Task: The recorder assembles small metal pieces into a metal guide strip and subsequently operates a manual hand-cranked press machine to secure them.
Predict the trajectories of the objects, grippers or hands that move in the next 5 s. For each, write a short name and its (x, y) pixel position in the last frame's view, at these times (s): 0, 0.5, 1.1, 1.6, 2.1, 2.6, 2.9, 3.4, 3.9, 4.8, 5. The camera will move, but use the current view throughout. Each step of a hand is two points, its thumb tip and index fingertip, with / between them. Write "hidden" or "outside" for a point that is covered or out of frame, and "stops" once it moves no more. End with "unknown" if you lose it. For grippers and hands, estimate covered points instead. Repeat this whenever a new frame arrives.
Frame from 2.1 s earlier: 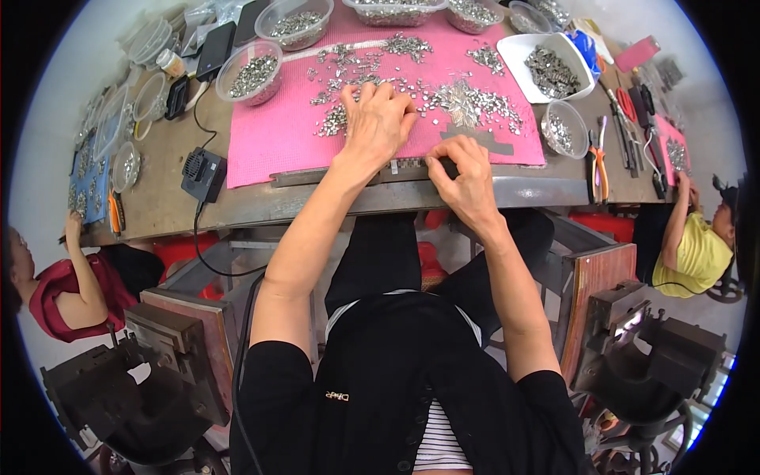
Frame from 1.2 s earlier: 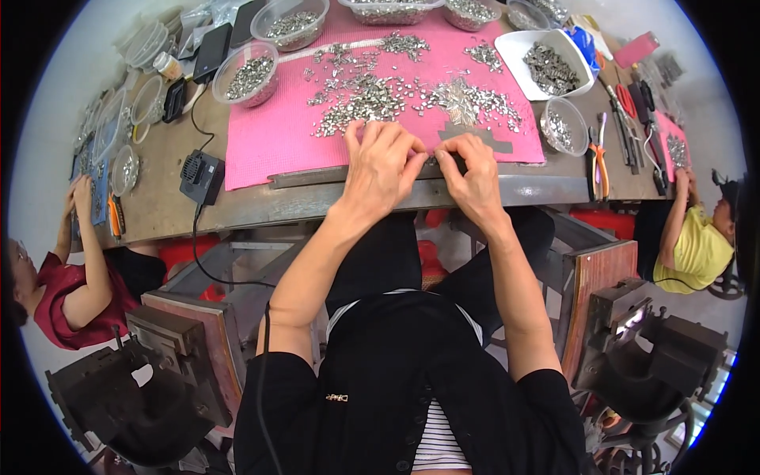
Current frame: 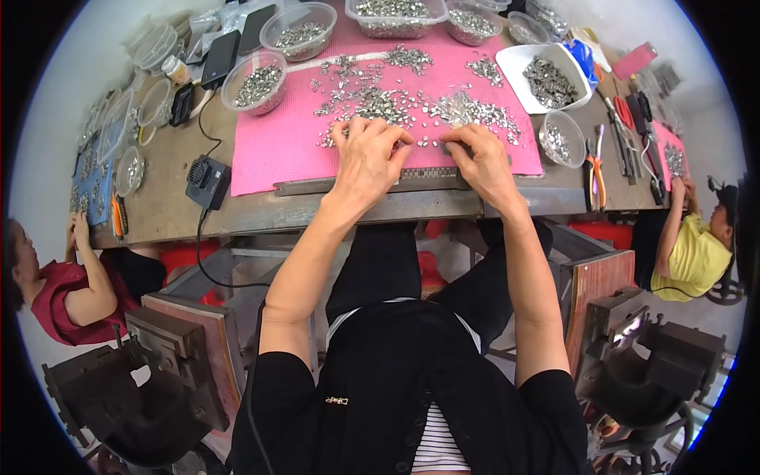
slotted metal guide jig: (418, 178) (418, 178) (418, 178) (419, 179) (420, 180) (424, 181) (451, 183) (429, 183) stops
flat dark metal strip: (317, 185) (317, 185) (317, 185) (317, 185) (315, 186) (330, 195) (443, 175) (424, 180) stops
left hand: (408, 149)/(409, 139) (415, 142)/(413, 137) (423, 142)/(419, 137) (436, 175)/(434, 168) (340, 177)/(333, 161) (334, 209)/(319, 170) (437, 190)/(439, 166) (422, 192)/(423, 161) stops
right hand: (451, 145)/(444, 136) (435, 144)/(439, 141) (442, 142)/(444, 138) (453, 175)/(453, 168) (445, 169)/(450, 161) (472, 163)/(474, 156) (480, 175)/(485, 160) (473, 160)/(470, 154) (469, 89)/(471, 86) (449, 179)/(452, 174) (450, 181)/(451, 175)

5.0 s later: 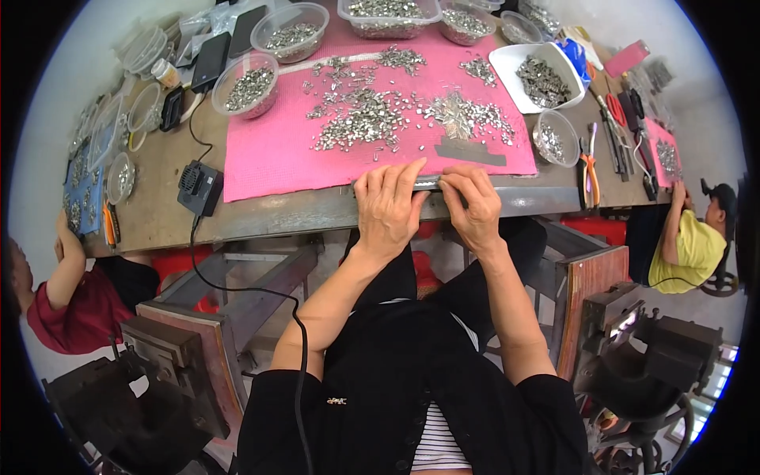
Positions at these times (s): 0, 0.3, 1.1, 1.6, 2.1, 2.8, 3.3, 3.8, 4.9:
slotted metal guide jig: (423, 188) (404, 188) (381, 193) (381, 195) (388, 192) stops
flat dark metal strip: (423, 180) (404, 182) (382, 187) (385, 187) stops
left hand: (421, 194)/(420, 157) (390, 169)/(387, 160) (378, 175)/(376, 173) (383, 177)/(381, 174) (391, 184)/(387, 180) (384, 143)/(378, 139) (384, 148)/(381, 145) (393, 180)/(392, 175) (391, 174)/(387, 168)
right hand: (445, 182)/(446, 176) (449, 179)/(449, 172) (402, 178)/(406, 175) (403, 181)/(404, 175) (393, 137)/(401, 135) (412, 144)/(414, 140) (404, 145)/(406, 140) (412, 146)/(416, 143) (415, 158)/(419, 153)

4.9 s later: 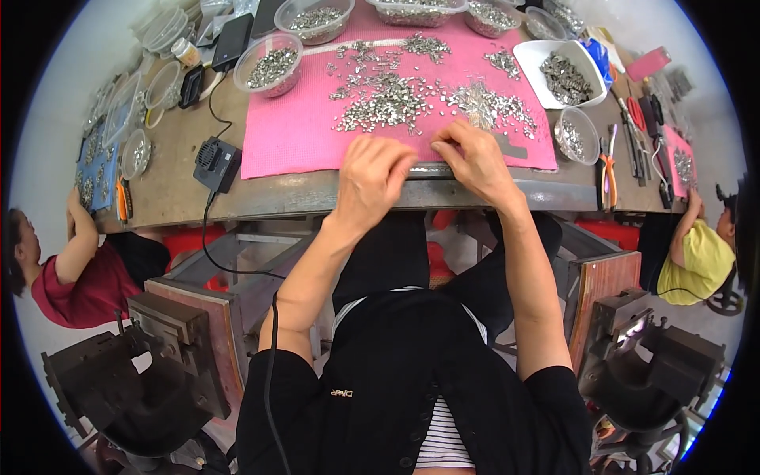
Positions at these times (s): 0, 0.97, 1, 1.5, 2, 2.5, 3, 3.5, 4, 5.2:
slotted metal guide jig: (419, 172) (419, 172) (419, 172) (419, 172) (419, 172) (419, 172) (419, 172) (419, 172) (419, 172) (453, 175)
flat dark metal strip: (419, 167) (419, 167) (419, 167) (419, 167) (419, 167) (419, 167) (419, 167) (419, 167) (419, 167) (454, 169)
left hand: (412, 160)/(408, 154) (400, 133)/(396, 129) (401, 134)/(397, 130) (402, 133)/(397, 130) (424, 164)/(423, 158) (429, 172)/(427, 164) (409, 125)/(404, 119) (412, 125)/(407, 119) (407, 132)/(402, 128) (435, 170)/(436, 164)
right hand: (437, 145)/(440, 141) (432, 169)/(436, 164) (431, 169)/(436, 164) (430, 145)/(430, 138) (431, 136)/(440, 133) (431, 137)/(433, 132) (444, 145)/(447, 141) (441, 169)/(444, 165) (434, 118)/(437, 114) (473, 138)/(472, 132)

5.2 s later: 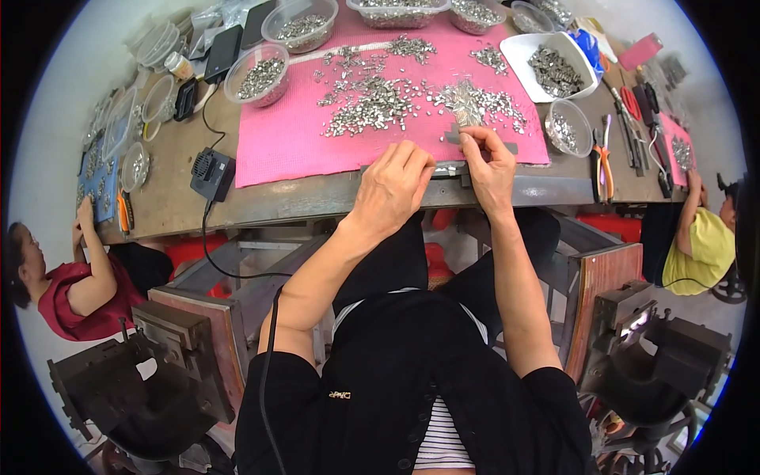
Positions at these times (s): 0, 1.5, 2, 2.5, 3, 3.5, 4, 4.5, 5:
slotted metal guide jig: (437, 173) (433, 173) (421, 172) stops
flat dark metal strip: (438, 167) (434, 167) (421, 166) (417, 167) stops
left hand: (425, 170)/(425, 163) (423, 171)/(422, 164) (421, 178)/(424, 148) (421, 179)/(422, 146) (420, 178)/(422, 150) (393, 58)/(392, 55) (400, 58)/(393, 49) (398, 49)/(395, 47) (433, 129)/(429, 124)
right hand: (463, 136)/(461, 130) (451, 129)/(457, 127) (444, 161)/(447, 155) (440, 171)/(441, 163) (441, 180)/(439, 168) (435, 73)/(438, 69) (437, 75)/(442, 74) (449, 166)/(451, 162) (444, 169)/(446, 166)

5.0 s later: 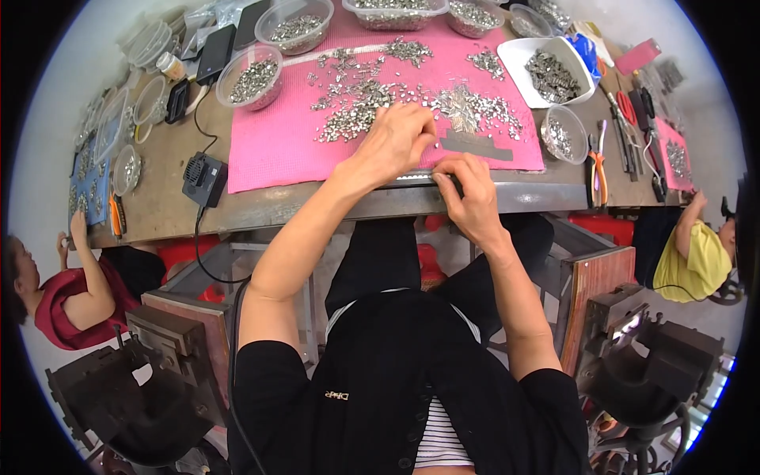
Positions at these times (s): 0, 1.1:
right hand: (439, 176)/(441, 172) (470, 142)/(464, 132)

